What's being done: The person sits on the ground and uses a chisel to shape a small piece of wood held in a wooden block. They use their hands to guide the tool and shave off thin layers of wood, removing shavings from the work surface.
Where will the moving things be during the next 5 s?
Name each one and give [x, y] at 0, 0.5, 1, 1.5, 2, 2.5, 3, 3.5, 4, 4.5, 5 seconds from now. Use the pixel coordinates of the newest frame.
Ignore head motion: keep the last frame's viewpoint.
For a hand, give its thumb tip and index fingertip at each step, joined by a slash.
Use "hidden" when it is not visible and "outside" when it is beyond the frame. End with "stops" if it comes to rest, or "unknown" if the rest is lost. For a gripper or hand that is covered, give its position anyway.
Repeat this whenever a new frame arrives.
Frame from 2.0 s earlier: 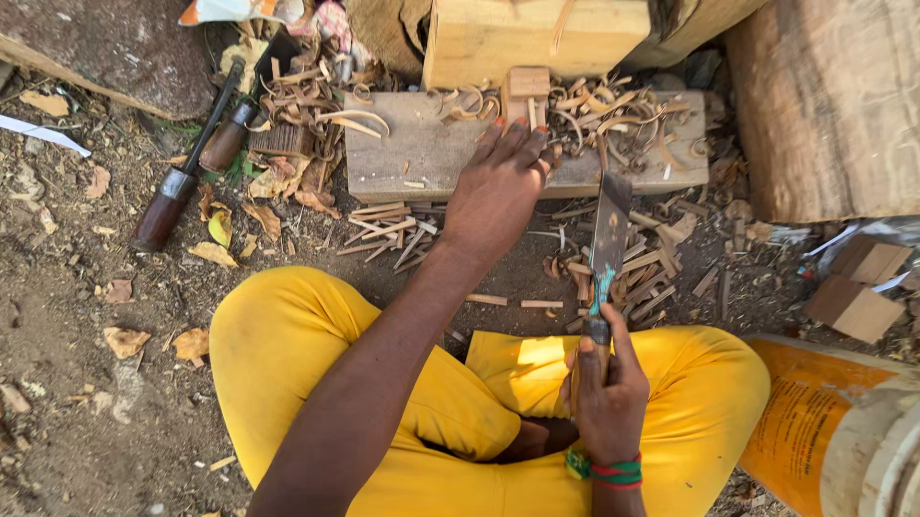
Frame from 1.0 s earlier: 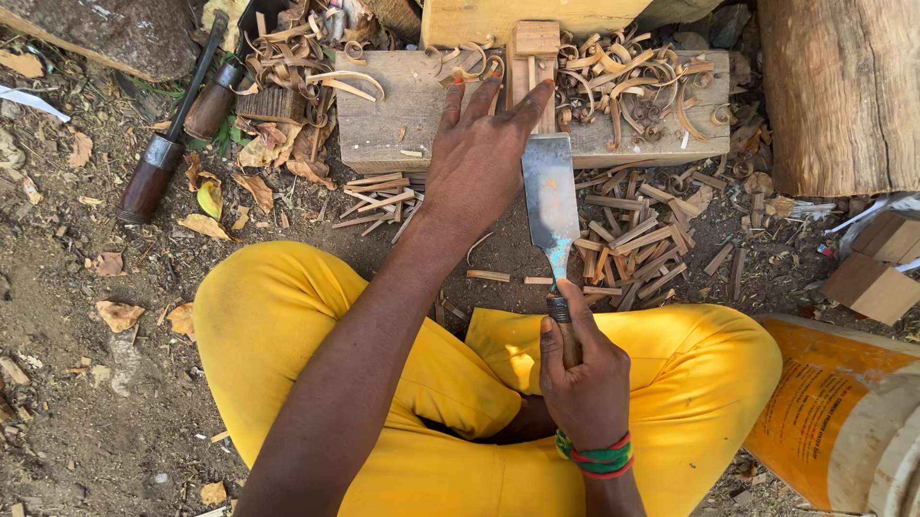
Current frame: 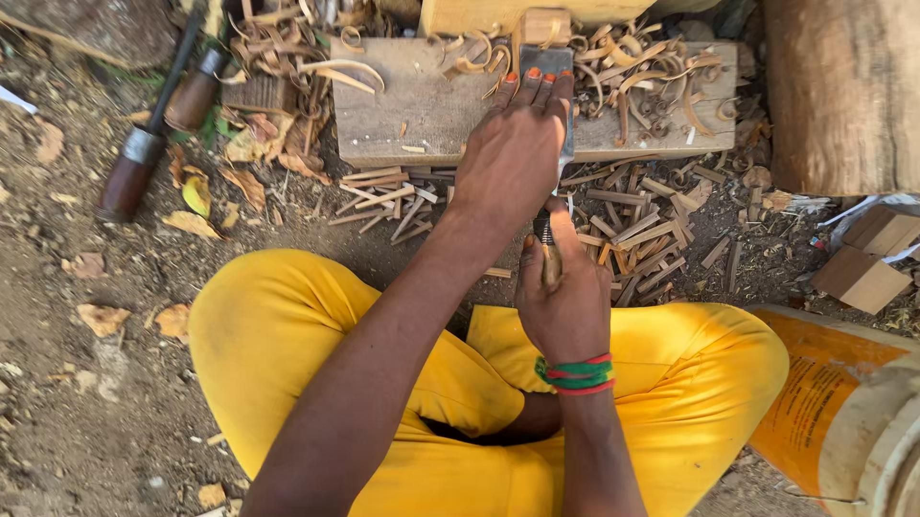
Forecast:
wide chisel with blue paint mark: [558, 165] [622, 239] [591, 252] [575, 250] [562, 247] [562, 246] [567, 246] [558, 232] [560, 179] [594, 186] [567, 235]
left hand: [551, 181]/[558, 84] [517, 132]/[544, 91] [510, 147]/[552, 114] [497, 145]/[546, 113] [506, 148]/[545, 110] [503, 151]/[544, 107] [546, 211]/[546, 190] [538, 192]/[542, 157] [539, 136]/[553, 101] [504, 118]/[534, 75] [515, 123]/[550, 87]
right hand: [531, 247]/[549, 207] [594, 315]/[612, 275] [577, 330]/[596, 292] [565, 327]/[582, 291] [552, 325]/[570, 286] [552, 325]/[569, 282] [544, 328]/[564, 280] [541, 301]/[557, 254] [535, 249]/[545, 219] [574, 266]/[589, 224] [561, 311]/[577, 269]

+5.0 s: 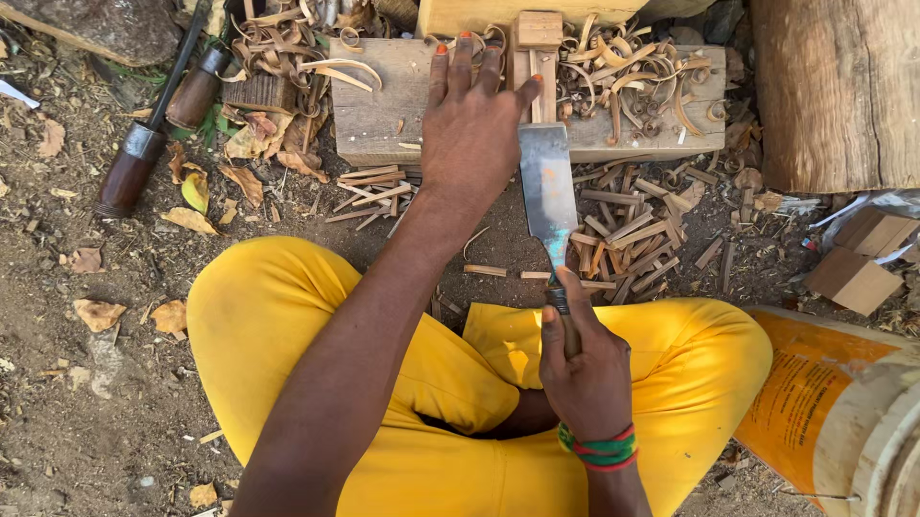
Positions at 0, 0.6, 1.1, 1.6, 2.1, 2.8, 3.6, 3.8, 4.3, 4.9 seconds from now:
wide chisel with blue paint mark: [553, 234] [540, 177] [557, 178] [598, 240] [589, 238] [555, 244] [548, 244] [548, 244] [546, 264] [536, 195]
thin wooden strip: [535, 83] [529, 65] [530, 74] [532, 82] [531, 77] [532, 79] [534, 74] [533, 73] [535, 97] [535, 97]
left hand: [502, 121]/[536, 85] [506, 139]/[529, 104] [494, 115]/[524, 71] [503, 156]/[536, 122] [494, 141]/[545, 110] [483, 142]/[541, 72] [500, 149]/[539, 73] [500, 150]/[539, 73] [538, 202]/[540, 178] [542, 145]/[552, 96]
right hand: [547, 311]/[563, 268] [527, 251]/[542, 208] [543, 250]/[558, 207] [583, 309]/[593, 271] [573, 315]/[588, 275] [546, 324]/[563, 284] [540, 321]/[555, 281] [541, 319]/[556, 276] [532, 317]/[549, 270] [521, 251]/[525, 219]

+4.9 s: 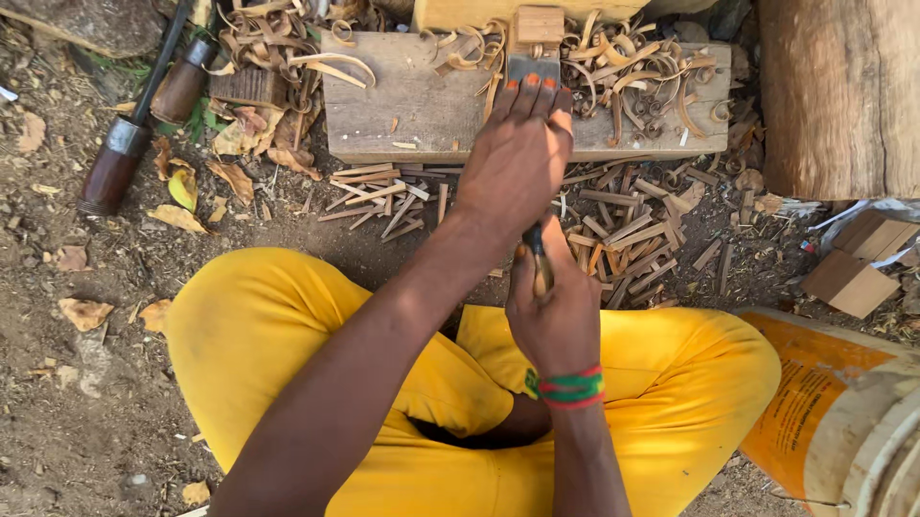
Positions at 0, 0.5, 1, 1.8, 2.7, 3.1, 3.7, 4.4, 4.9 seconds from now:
wide chisel with blue paint mark: [539, 194] [614, 217] [596, 244] [581, 245] [606, 263] [755, 279] [749, 256] [746, 259] [719, 254]
thin wooden strip: [539, 93] [539, 93] [530, 55] [531, 110] [438, 215] [454, 233] stops
left hand: [545, 142]/[556, 91] [507, 102]/[545, 65] [528, 75]/[535, 38] [538, 118]/[522, 58] [426, 236]/[430, 199] [425, 197]/[420, 168] [480, 194]/[483, 169] [580, 272]/[566, 247] [561, 270]/[557, 252]
right hand: [523, 252]/[528, 219] [590, 282]/[594, 243] [571, 314]/[583, 277] [553, 308]/[572, 272] [581, 329]/[592, 288] [702, 353]/[729, 309] [688, 321]/[741, 278] [686, 317]/[730, 277] [661, 315]/[717, 274]

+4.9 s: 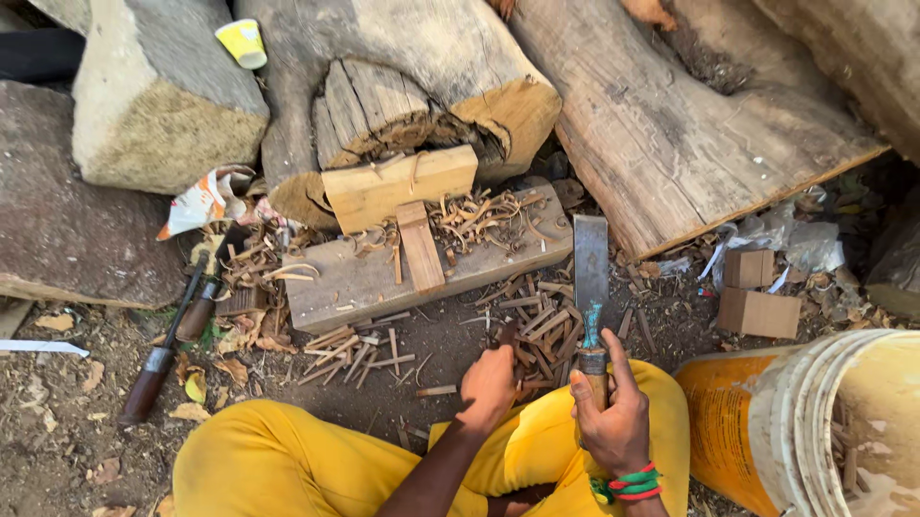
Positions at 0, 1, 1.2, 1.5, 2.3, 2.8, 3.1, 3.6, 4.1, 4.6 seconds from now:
wide chisel with blue paint mark: [592, 313] [565, 310] [559, 295] [556, 312] [553, 322] [538, 318] [527, 316] stops
thin wooden strip: hidden [442, 339] [428, 313] [416, 327] [426, 317] [411, 252] [427, 241] [415, 236] [412, 243] [425, 257]
left hand: [518, 375]/[510, 361] [422, 315]/[423, 299] [408, 290]/[414, 279] [398, 303]/[403, 286] [407, 303]/[397, 276] [414, 259]/[417, 226] [427, 255]/[426, 230] [416, 242]/[417, 225] [409, 249]/[400, 223] [427, 262]/[420, 233]
right hand: [573, 375]/[603, 329] [559, 377]/[589, 329] [552, 354]/[583, 308] [552, 376]/[582, 329] [550, 384]/[580, 336] [537, 380]/[561, 342] [527, 374]/[551, 336] stops

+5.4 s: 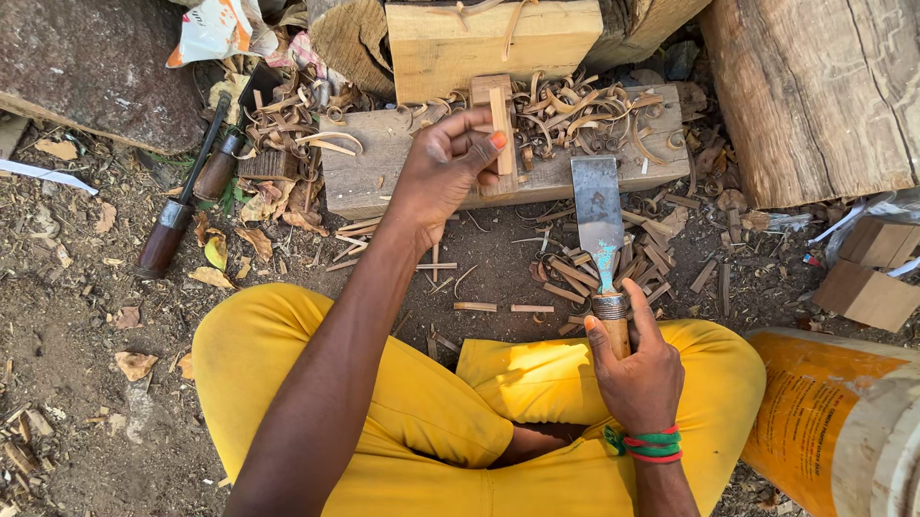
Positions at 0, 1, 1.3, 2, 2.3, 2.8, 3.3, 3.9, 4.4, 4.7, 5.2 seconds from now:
wide chisel with blue paint mark: [604, 251] [602, 251] [603, 253] [541, 281] [526, 273] [521, 267] [522, 262] [514, 205] [556, 267] [530, 271] [527, 268]
left hand: [507, 143]/[502, 118] [486, 190]/[494, 179] [493, 178]/[500, 164] [464, 187]/[501, 165] [467, 191]/[501, 165] [467, 188]/[502, 163] [497, 219]/[501, 212] [506, 208]/[509, 163] [478, 177]/[508, 143] stops
right hand: [585, 321]/[624, 281] [587, 320]/[622, 285] [588, 322]/[624, 284] [534, 362]/[561, 312] [525, 357]/[542, 310] [518, 348]/[534, 301] [511, 344]/[525, 294] [501, 281]/[515, 235] [545, 348]/[565, 306] [527, 348]/[542, 308] [523, 347]/[538, 303]

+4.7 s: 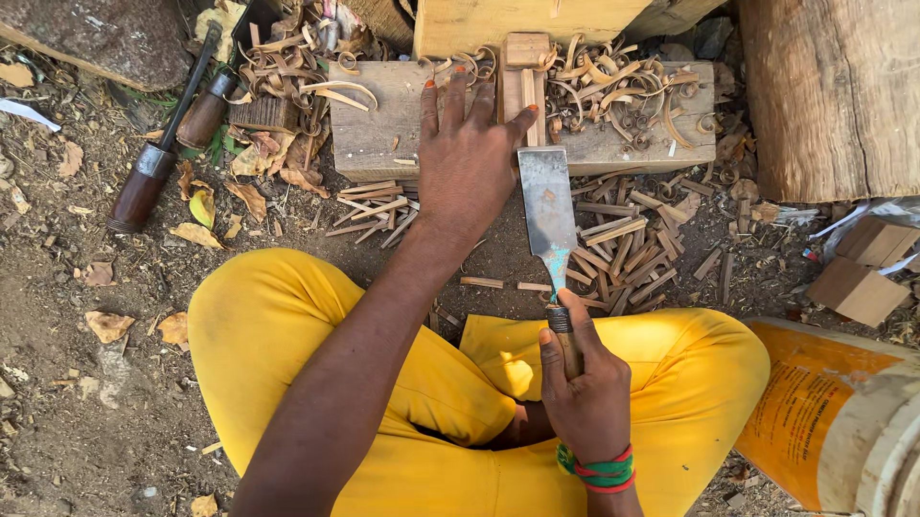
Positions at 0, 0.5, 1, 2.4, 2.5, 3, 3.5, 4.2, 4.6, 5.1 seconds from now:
wide chisel with blue paint mark: [553, 251] [551, 248] [553, 240] [604, 176] [606, 195] [570, 233] [571, 248] [543, 245] stops
left hand: [495, 147]/[532, 116] [494, 150]/[529, 115] [532, 208]/[531, 185] [512, 151]/[529, 118] [515, 151]/[521, 123] [492, 150]/[525, 130] [485, 147]/[532, 123] [488, 155]/[528, 117] [494, 152]/[528, 113] [503, 155]/[530, 112]
right hand: [545, 331]/[563, 291] [540, 329]/[559, 285] [530, 315]/[550, 263] [585, 260]/[608, 219] [585, 277]/[608, 239] [560, 308]/[575, 272] [552, 329]/[574, 285] [530, 333]/[551, 287] stops

